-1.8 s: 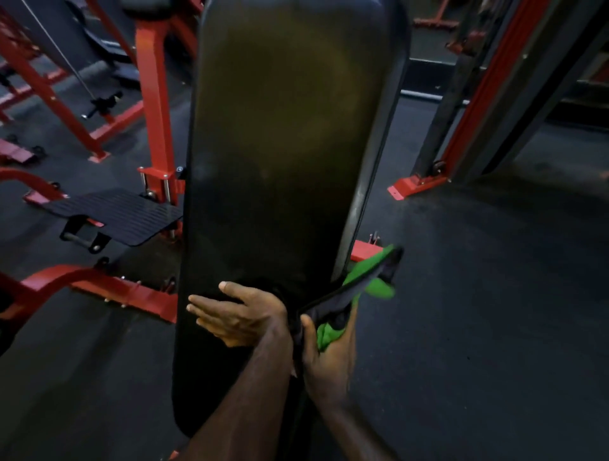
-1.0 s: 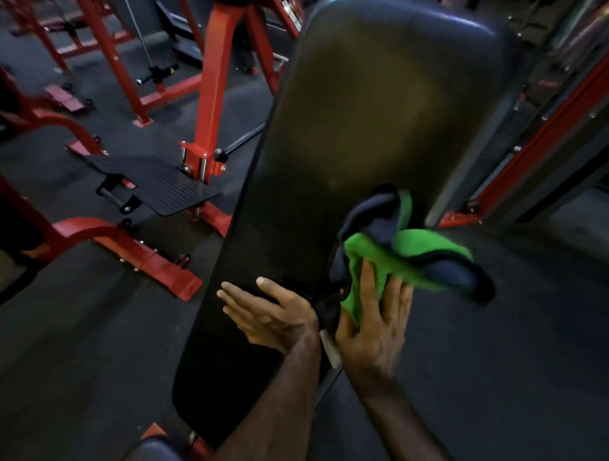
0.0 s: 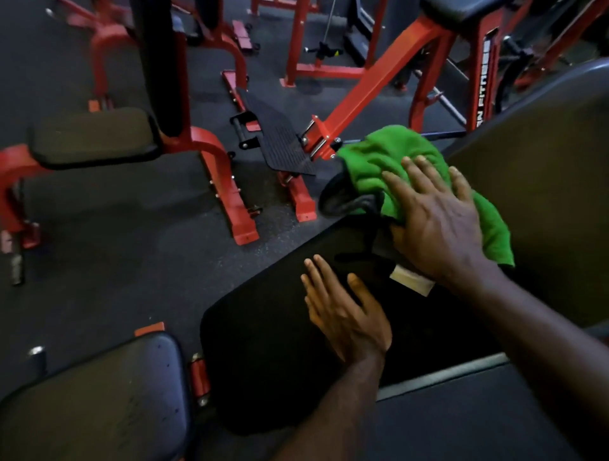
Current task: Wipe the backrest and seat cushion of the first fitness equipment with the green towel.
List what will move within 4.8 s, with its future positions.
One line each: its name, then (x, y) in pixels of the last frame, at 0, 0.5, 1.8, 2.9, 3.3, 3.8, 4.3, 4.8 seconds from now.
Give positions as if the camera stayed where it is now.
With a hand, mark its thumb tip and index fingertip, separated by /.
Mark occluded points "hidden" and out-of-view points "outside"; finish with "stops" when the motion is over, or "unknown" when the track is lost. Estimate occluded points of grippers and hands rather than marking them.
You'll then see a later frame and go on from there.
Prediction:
green and gray towel: (404, 185) (357, 244) (334, 249) (375, 285) (357, 289) (333, 308) (379, 313) (380, 261)
left hand: (350, 278)/(318, 257) (301, 323)/(276, 294) (298, 326)/(276, 297) (298, 325)/(276, 296) (299, 324)/(276, 295) (296, 326)/(274, 303) (300, 327)/(275, 295) (298, 323)/(275, 294)
right hand: (391, 226)/(389, 179) (333, 278)/(320, 235) (320, 286)/(307, 253) (376, 360)/(357, 290) (357, 359)/(343, 293) (355, 375)/(328, 315) (392, 364)/(380, 302) (383, 316)/(382, 254)

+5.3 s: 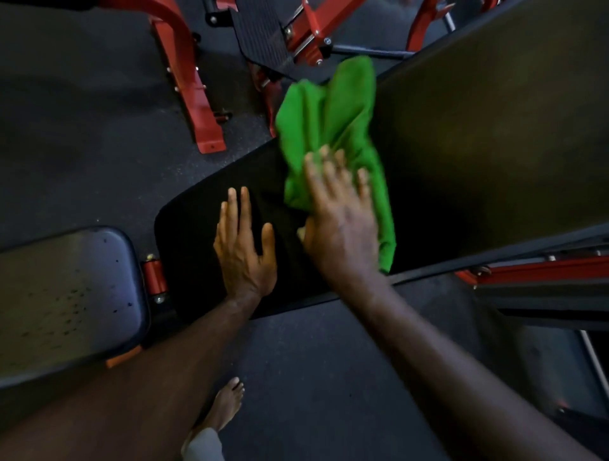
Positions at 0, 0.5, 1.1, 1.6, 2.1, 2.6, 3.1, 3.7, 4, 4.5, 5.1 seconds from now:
green and gray towel: (335, 152) (286, 191) (265, 126) (239, 167) (208, 172) (168, 195) (179, 197) (219, 184) (262, 164) (261, 159) (331, 131)
left hand: (266, 222)/(242, 193) (266, 232)/(247, 207) (186, 243)/(158, 234) (186, 248)/(163, 239) (187, 251)/(161, 237) (166, 256)/(160, 244) (152, 274)/(147, 263) (202, 250)/(170, 232) (212, 238)/(188, 215) (232, 232)/(205, 203) (251, 229)/(221, 197)
right hand: (311, 221)/(317, 156) (296, 261)/(280, 202) (255, 155)/(267, 128) (206, 178)/(218, 159) (196, 215)/(200, 193) (170, 208)/(166, 194) (179, 210)/(172, 187) (238, 224)/(212, 192) (260, 217)/(251, 172) (277, 207)/(253, 177) (349, 181)/(332, 132)

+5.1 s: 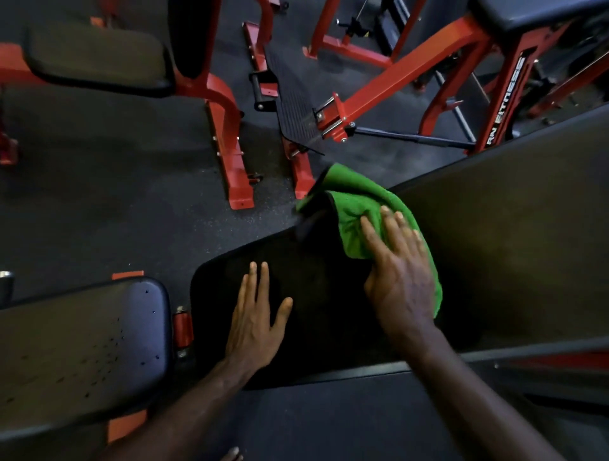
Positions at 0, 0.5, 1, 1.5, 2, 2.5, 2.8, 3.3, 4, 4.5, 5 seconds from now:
green and gray towel: (369, 221) (308, 258) (314, 254) (265, 276) (233, 269) (211, 279) (200, 291) (213, 347) (213, 343) (211, 349) (210, 353)
left hand: (288, 298)/(262, 264) (285, 303)/(261, 274) (253, 307)/(230, 282) (220, 319)/(199, 306) (214, 327)/(193, 313) (209, 332)/(182, 316) (202, 350)/(196, 345) (181, 348)/(196, 354) (156, 348)/(124, 300) (160, 360)/(125, 300) (162, 359)/(124, 299)
right hand: (383, 264)/(370, 221) (298, 301)/(282, 267) (296, 295)/(291, 260) (252, 327)/(240, 295) (220, 312)/(216, 289) (193, 307)/(188, 289) (183, 328)/(184, 316) (206, 393)/(188, 362) (205, 387)/(208, 381) (201, 388)/(206, 382) (196, 392)/(208, 389)

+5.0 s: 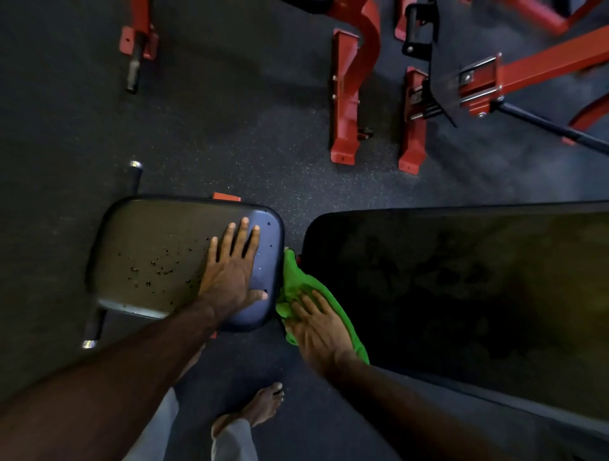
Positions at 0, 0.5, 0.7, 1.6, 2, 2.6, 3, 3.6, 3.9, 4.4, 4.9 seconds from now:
green and gray towel: (314, 304) (335, 301) (427, 277) (428, 218) (411, 231) (372, 252) (448, 268) outside outside outside outside
left hand: (272, 294)/(254, 225) (272, 302)/(266, 242) (268, 307)/(262, 247) (270, 308)/(259, 245) (272, 305)/(261, 243) (291, 293)/(280, 241) (387, 297)/(363, 259) (504, 324)/(483, 264) (564, 350)/(554, 288) outside outside
right hand: (300, 338)/(302, 336) (332, 355)/(317, 327) (403, 338)/(399, 291) (401, 278)/(402, 236) (388, 280)/(389, 241) (370, 307)/(356, 279) (435, 337)/(428, 288) outside outside outside outside

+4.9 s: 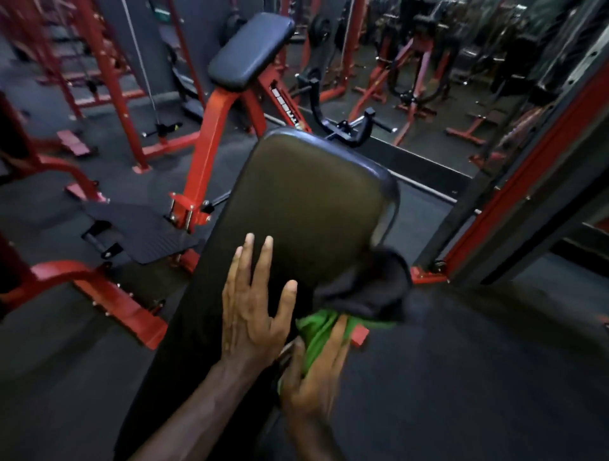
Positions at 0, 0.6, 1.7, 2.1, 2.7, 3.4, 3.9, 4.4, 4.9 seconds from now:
green and gray towel: (352, 304) (349, 305) (271, 429) (260, 455) outside outside outside (260, 421) (205, 347)
left hand: (291, 282)/(268, 239) (325, 278)/(330, 235) (269, 379)/(272, 337) (263, 392)/(261, 349) (241, 457)/(241, 411) outside/(216, 428) unknown
right hand: (308, 333)/(350, 306) (339, 295)/(369, 285) (262, 428)/(296, 415) outside/(276, 447) outside outside unknown

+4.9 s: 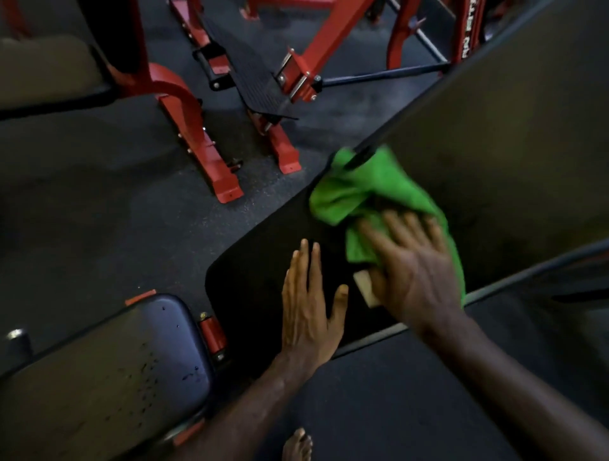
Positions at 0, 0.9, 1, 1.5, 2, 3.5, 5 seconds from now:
green and gray towel: (385, 204) (325, 186) (296, 215) (242, 253) (224, 306) (282, 198) outside
left hand: (342, 284)/(315, 249) (311, 286)/(271, 265) (297, 291)/(257, 278) (265, 330)/(225, 333) (258, 358)/(226, 362) (255, 239)/(244, 230) outside
right hand: (370, 262)/(364, 220) (308, 250)/(289, 206) (305, 279)/(274, 242) (265, 294)/(232, 273) (253, 352)/(224, 343) (278, 207)/(267, 192) outside

